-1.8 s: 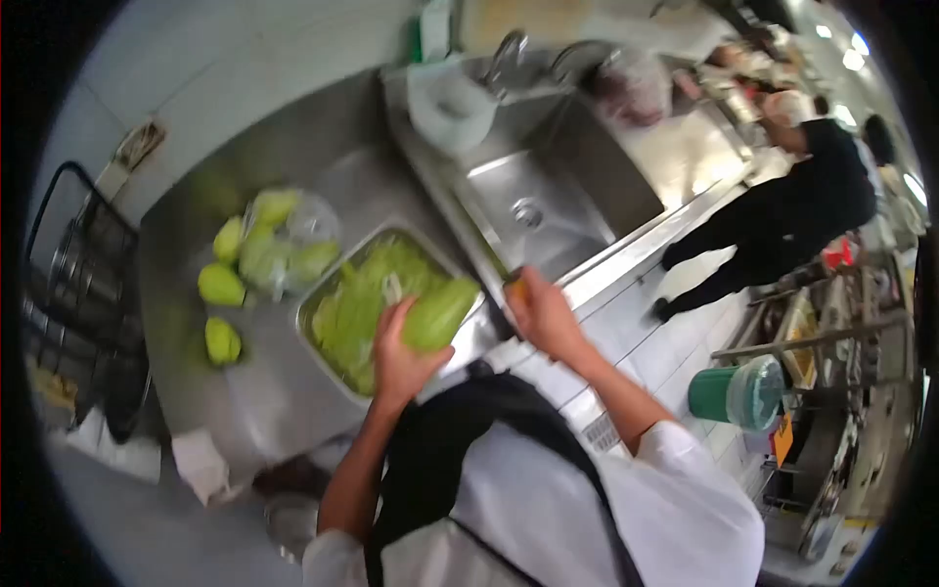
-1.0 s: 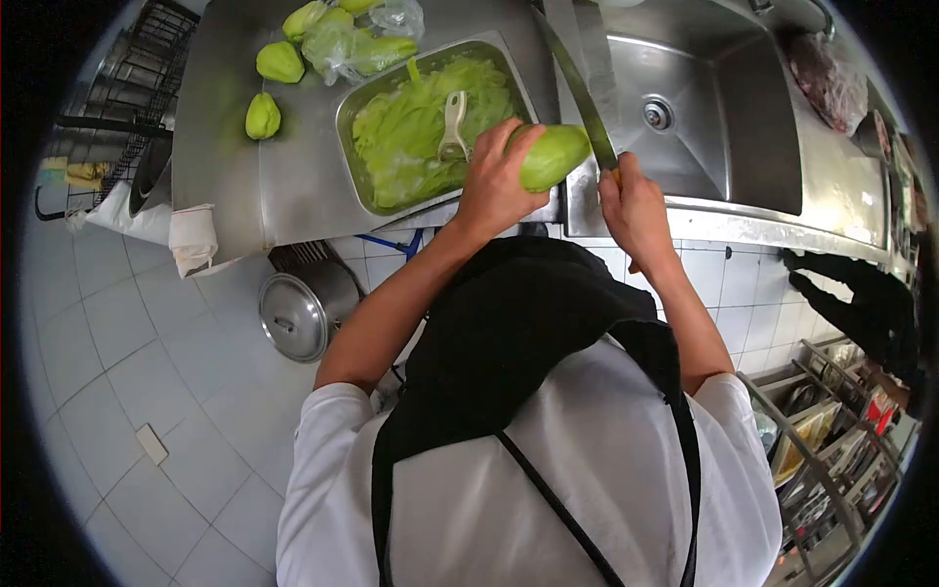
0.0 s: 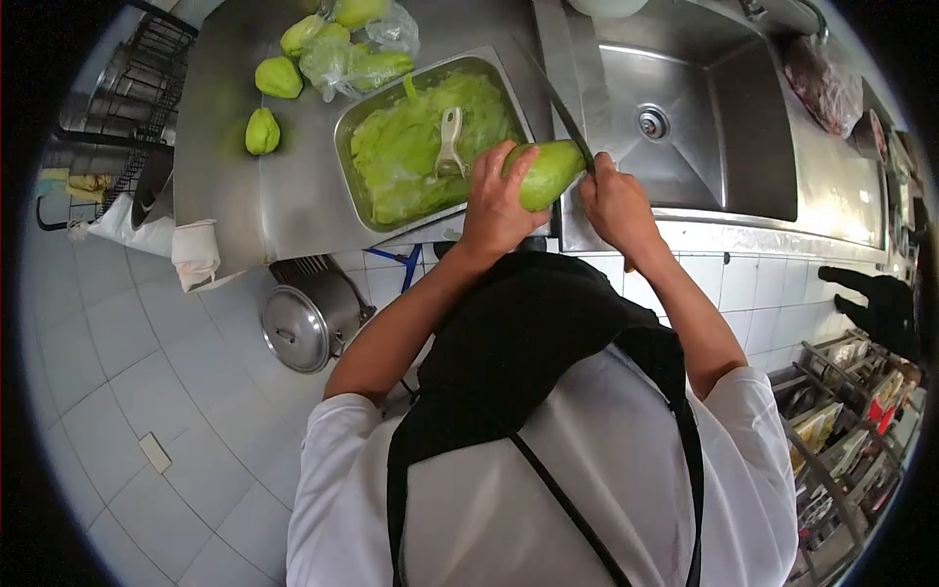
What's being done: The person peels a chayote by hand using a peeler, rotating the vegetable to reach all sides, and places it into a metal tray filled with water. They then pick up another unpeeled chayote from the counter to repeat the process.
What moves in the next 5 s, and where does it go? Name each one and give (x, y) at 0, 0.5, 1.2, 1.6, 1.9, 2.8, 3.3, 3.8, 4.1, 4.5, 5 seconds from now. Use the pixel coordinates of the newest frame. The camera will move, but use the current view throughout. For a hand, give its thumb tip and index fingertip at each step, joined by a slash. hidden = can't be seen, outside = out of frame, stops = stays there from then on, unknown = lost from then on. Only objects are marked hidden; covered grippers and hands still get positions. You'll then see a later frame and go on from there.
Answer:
large green chayote: (544, 173) (498, 187) (448, 222) (444, 224) (436, 221) (367, 237) (274, 269) (249, 233) (341, 150) (403, 141) (402, 141)
knife with orange handle: (572, 126) (520, 139) (445, 166) (440, 167) (429, 164) (440, 123) (332, 168) (304, 168) (314, 176) stops
white Y-shaped peeler: (449, 142) (449, 142) (449, 142) (449, 142) (449, 142) (449, 142) (449, 142) (449, 142) (452, 128) (476, 128) (485, 105)
left hand: (541, 206)/(535, 150) (502, 221)/(478, 169) (454, 244)/(420, 205) (453, 255)/(418, 216) (446, 250)/(408, 211) (352, 266)/(363, 226) (252, 295)/(269, 263) (232, 252)/(246, 226) (332, 180)/(317, 141) (395, 173)/(388, 124) (403, 175)/(351, 145)
right hand: (591, 180)/(600, 178) (545, 188)/(553, 178) (486, 215)/(495, 205) (483, 218)/(491, 208) (476, 213)/(484, 200) (472, 179)/(485, 165) (324, 207)/(329, 176) (302, 218)/(304, 190) (435, 138)/(441, 114) (473, 108)/(490, 84) (481, 78)/(482, 72)

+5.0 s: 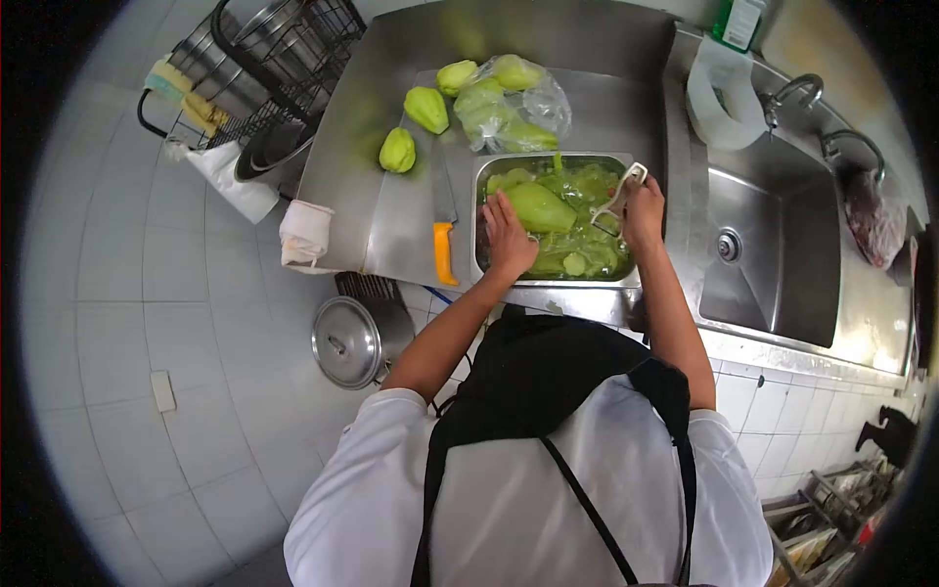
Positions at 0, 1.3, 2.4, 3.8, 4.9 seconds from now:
white Y-shaped peeler: (618, 200) (631, 215) (563, 196) (554, 202) (553, 195)
left hand: (529, 237)/(494, 194) (566, 207)/(507, 185) (508, 176)/(543, 177) (518, 178)/(546, 182) (510, 181)/(547, 182)
right hand: (626, 178)/(625, 172) (627, 203)/(631, 189) (572, 163)/(563, 167) (556, 165)/(557, 169) (549, 154)/(552, 160)

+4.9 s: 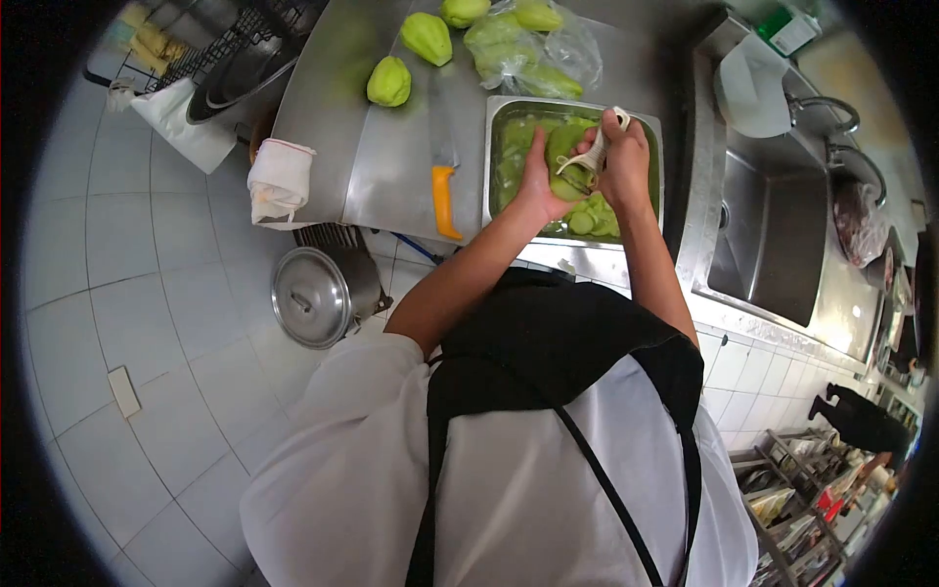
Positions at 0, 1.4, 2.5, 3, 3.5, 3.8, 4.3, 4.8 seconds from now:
large green chayote: (569, 161) (577, 174) (560, 172) (575, 182) (559, 193) (553, 179) (570, 178) (572, 188)
white Y-shaped peeler: (593, 153) (612, 145) (604, 139) (614, 147) (621, 148) (632, 118) (609, 169) (600, 183)
left hand: (542, 129)/(581, 136) (557, 136)/(593, 143) (544, 140)/(572, 152) (588, 184)/(591, 163) (561, 204)/(561, 167) (548, 161)/(562, 161) (555, 143)/(585, 158) (559, 155)/(586, 169)
right hand: (606, 111)/(604, 117) (625, 104)/(634, 108) (630, 106)/(630, 111) (635, 113)/(631, 117) (641, 127)/(650, 134) (623, 112)/(638, 102) (636, 138)/(624, 136) (619, 139)/(614, 147)

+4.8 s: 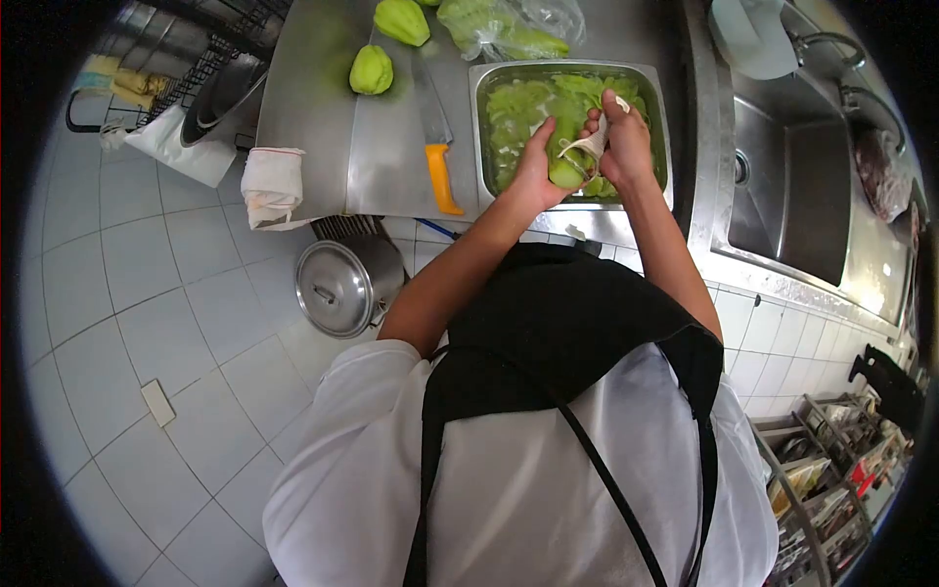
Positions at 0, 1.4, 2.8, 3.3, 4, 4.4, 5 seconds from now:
white Y-shaped peeler: (594, 141) (598, 112) (604, 102) (609, 97) (610, 90) (582, 129) (598, 106)
left hand: (547, 117)/(581, 128) (551, 120)/(573, 128) (557, 147)/(568, 138) (566, 151)/(577, 140) (521, 111)/(557, 119) (531, 111)/(569, 117) (542, 124)/(582, 136)
right hand: (607, 91)/(604, 100) (607, 78)/(615, 87) (613, 78)/(631, 78) (620, 69)/(643, 69) (611, 61)/(631, 52) (582, 88)/(596, 73) (596, 73)/(615, 62)

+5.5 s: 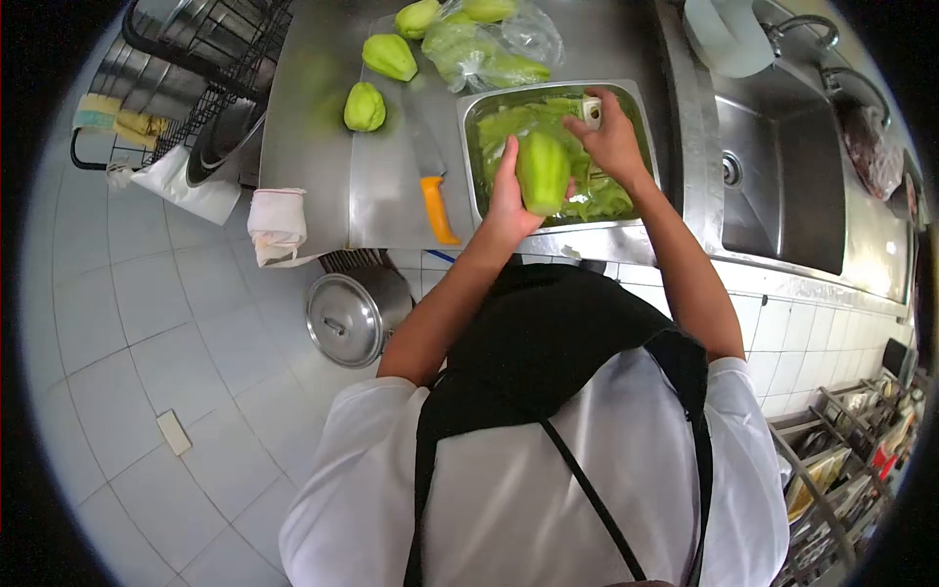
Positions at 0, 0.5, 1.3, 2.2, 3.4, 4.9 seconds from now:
white Y-shaped peeler: (590, 119) (607, 141) (605, 152) (585, 164) (606, 113) (635, 116)
left hand: (508, 139)/(551, 146) (518, 139)/(551, 148) (506, 136)/(539, 134) (533, 141)/(568, 141) (517, 133)/(548, 133) (527, 154)/(551, 155)
right hand: (568, 122)/(590, 93) (597, 146)/(612, 126) (603, 125)/(607, 120) (587, 122)/(593, 122) (612, 81)/(610, 80) (628, 114)/(633, 109)

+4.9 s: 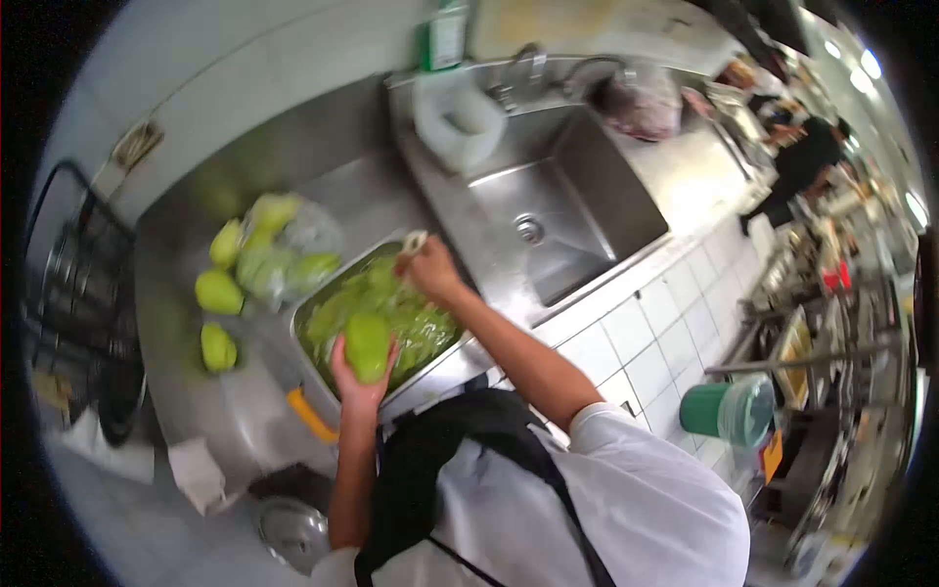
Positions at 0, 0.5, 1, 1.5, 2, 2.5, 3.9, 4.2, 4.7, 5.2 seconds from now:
large green chayote: (367, 345) (368, 341) (372, 330) (378, 331) (382, 337) (383, 344) (389, 337) (392, 329) (388, 328) (385, 333)
white Y-shaped peeler: (411, 252) (406, 279) (386, 304) (385, 313) (388, 311) (379, 299) (393, 299) (395, 293) (402, 283) (399, 277)
left hand: (342, 336)/(363, 324) (341, 331)/(364, 319) (344, 314)/(365, 302) (349, 314)/(372, 303) (356, 318)/(378, 306) (353, 323)/(372, 306) (405, 347)/(382, 341) (408, 340)/(383, 329) (409, 340)/(371, 325) (404, 350)/(363, 329)
right hand: (404, 254)/(407, 247) (401, 270)/(405, 259) (381, 275)/(377, 277) (379, 283)/(379, 286) (376, 284)/(376, 287) (367, 273)/(371, 273) (387, 273)/(389, 279) (391, 268)/(389, 274) (396, 260)/(397, 264) (392, 257)/(399, 257)

